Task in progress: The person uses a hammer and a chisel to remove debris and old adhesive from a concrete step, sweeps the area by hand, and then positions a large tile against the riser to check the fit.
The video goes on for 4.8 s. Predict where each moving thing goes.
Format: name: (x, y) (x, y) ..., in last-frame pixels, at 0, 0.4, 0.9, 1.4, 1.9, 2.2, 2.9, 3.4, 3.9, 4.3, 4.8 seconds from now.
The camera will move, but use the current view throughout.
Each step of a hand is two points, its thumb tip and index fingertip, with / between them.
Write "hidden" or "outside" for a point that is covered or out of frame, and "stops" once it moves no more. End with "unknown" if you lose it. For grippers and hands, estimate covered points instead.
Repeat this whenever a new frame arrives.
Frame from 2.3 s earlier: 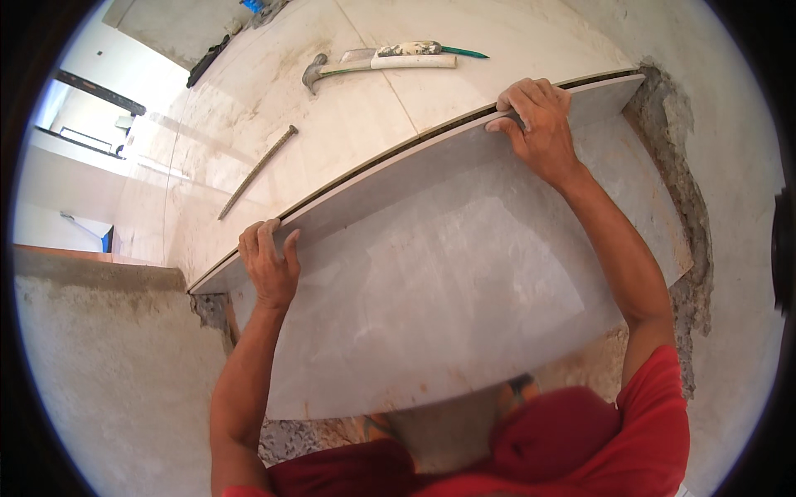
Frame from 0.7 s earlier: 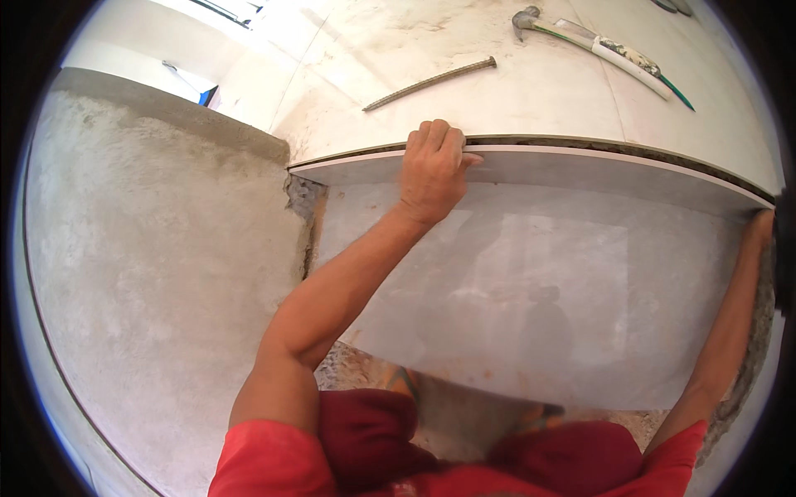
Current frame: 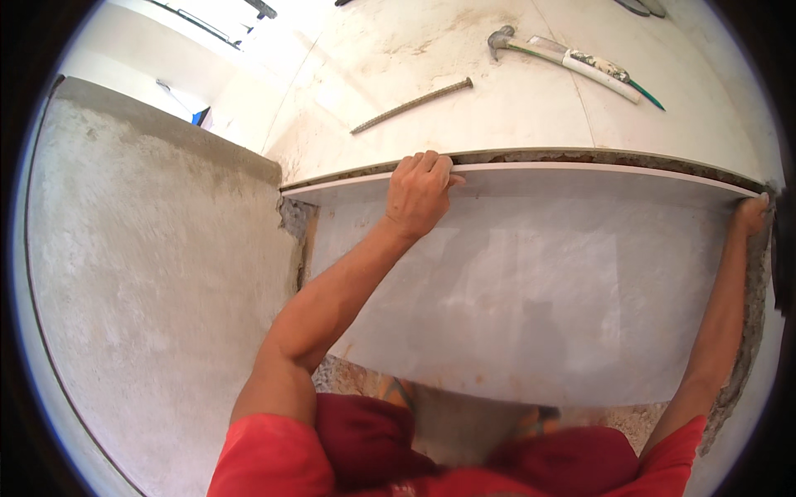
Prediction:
long gray tile: (516, 181) (511, 183) (511, 182) (512, 182) (513, 198) (509, 196) (541, 193) (603, 188) (611, 189) (598, 191) (542, 183)
left hand: (459, 176)/(444, 174) (459, 177)/(447, 173) (457, 174)/(447, 170) (459, 174)/(450, 168) (461, 188)/(452, 182) (463, 186)/(451, 182) (448, 183)/(442, 185) (436, 180)/(428, 182) (439, 178)/(427, 181) (437, 182)/(431, 185) (450, 161)/(432, 159)
right hand: (763, 192)/(756, 200) (763, 193)/(755, 199) (762, 193)/(757, 203) (764, 197)/(761, 203) (763, 192)/(760, 198) (762, 193)/(757, 200) (766, 197)/(762, 201) (760, 187)/(753, 192) (756, 189)/(760, 205) (697, 201)/(720, 177) (696, 199)/(715, 189)

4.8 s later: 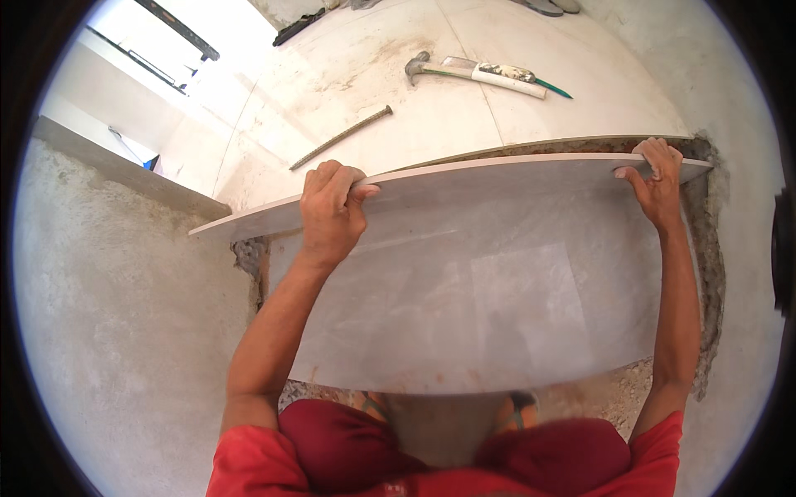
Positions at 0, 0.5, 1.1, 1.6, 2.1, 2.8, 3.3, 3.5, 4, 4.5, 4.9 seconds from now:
long gray tile: (460, 186) (456, 124) (435, 5) (659, 134) (711, 259) (688, 276) (682, 246) (676, 228) (644, 170) (618, 123) (636, 143)
left hand: (375, 181)/(359, 181) (336, 108)/(309, 114) outside outside (746, 208)/(734, 185) (714, 230)/(700, 208) (690, 180)/(679, 170) (652, 129)/(653, 116) (431, 168)/(423, 136) (432, 163)/(422, 139) (491, 73)/(491, 61)
right hand: (619, 169)/(636, 155) (628, 144)/(649, 131) (649, 116)/(663, 110) (739, 322)/(752, 333) (704, 444)/(707, 466) (696, 435)/(700, 453) (719, 386)/(720, 410) (720, 368)/(719, 395) (705, 240)/(707, 277) (676, 171)/(691, 175) (687, 325)/(701, 300)

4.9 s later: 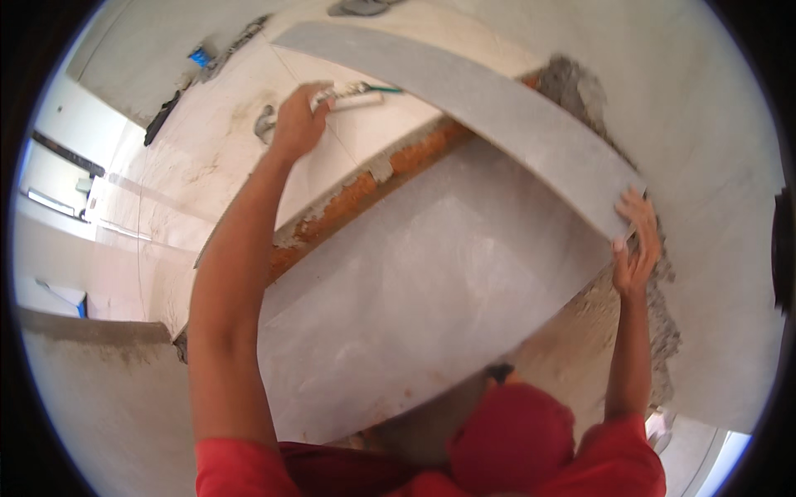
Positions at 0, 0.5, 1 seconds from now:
long gray tile: (485, 99) (508, 116) (404, 56)
putty knife with mortar-crusted handle: (338, 92) (345, 87) (329, 28)
left hand: (330, 100)/(327, 88) (341, 87)/(347, 79) (332, 39)/(350, 21)
right hand: (616, 235)/(620, 204) (579, 149)/(579, 128) (451, 57)/(453, 84)

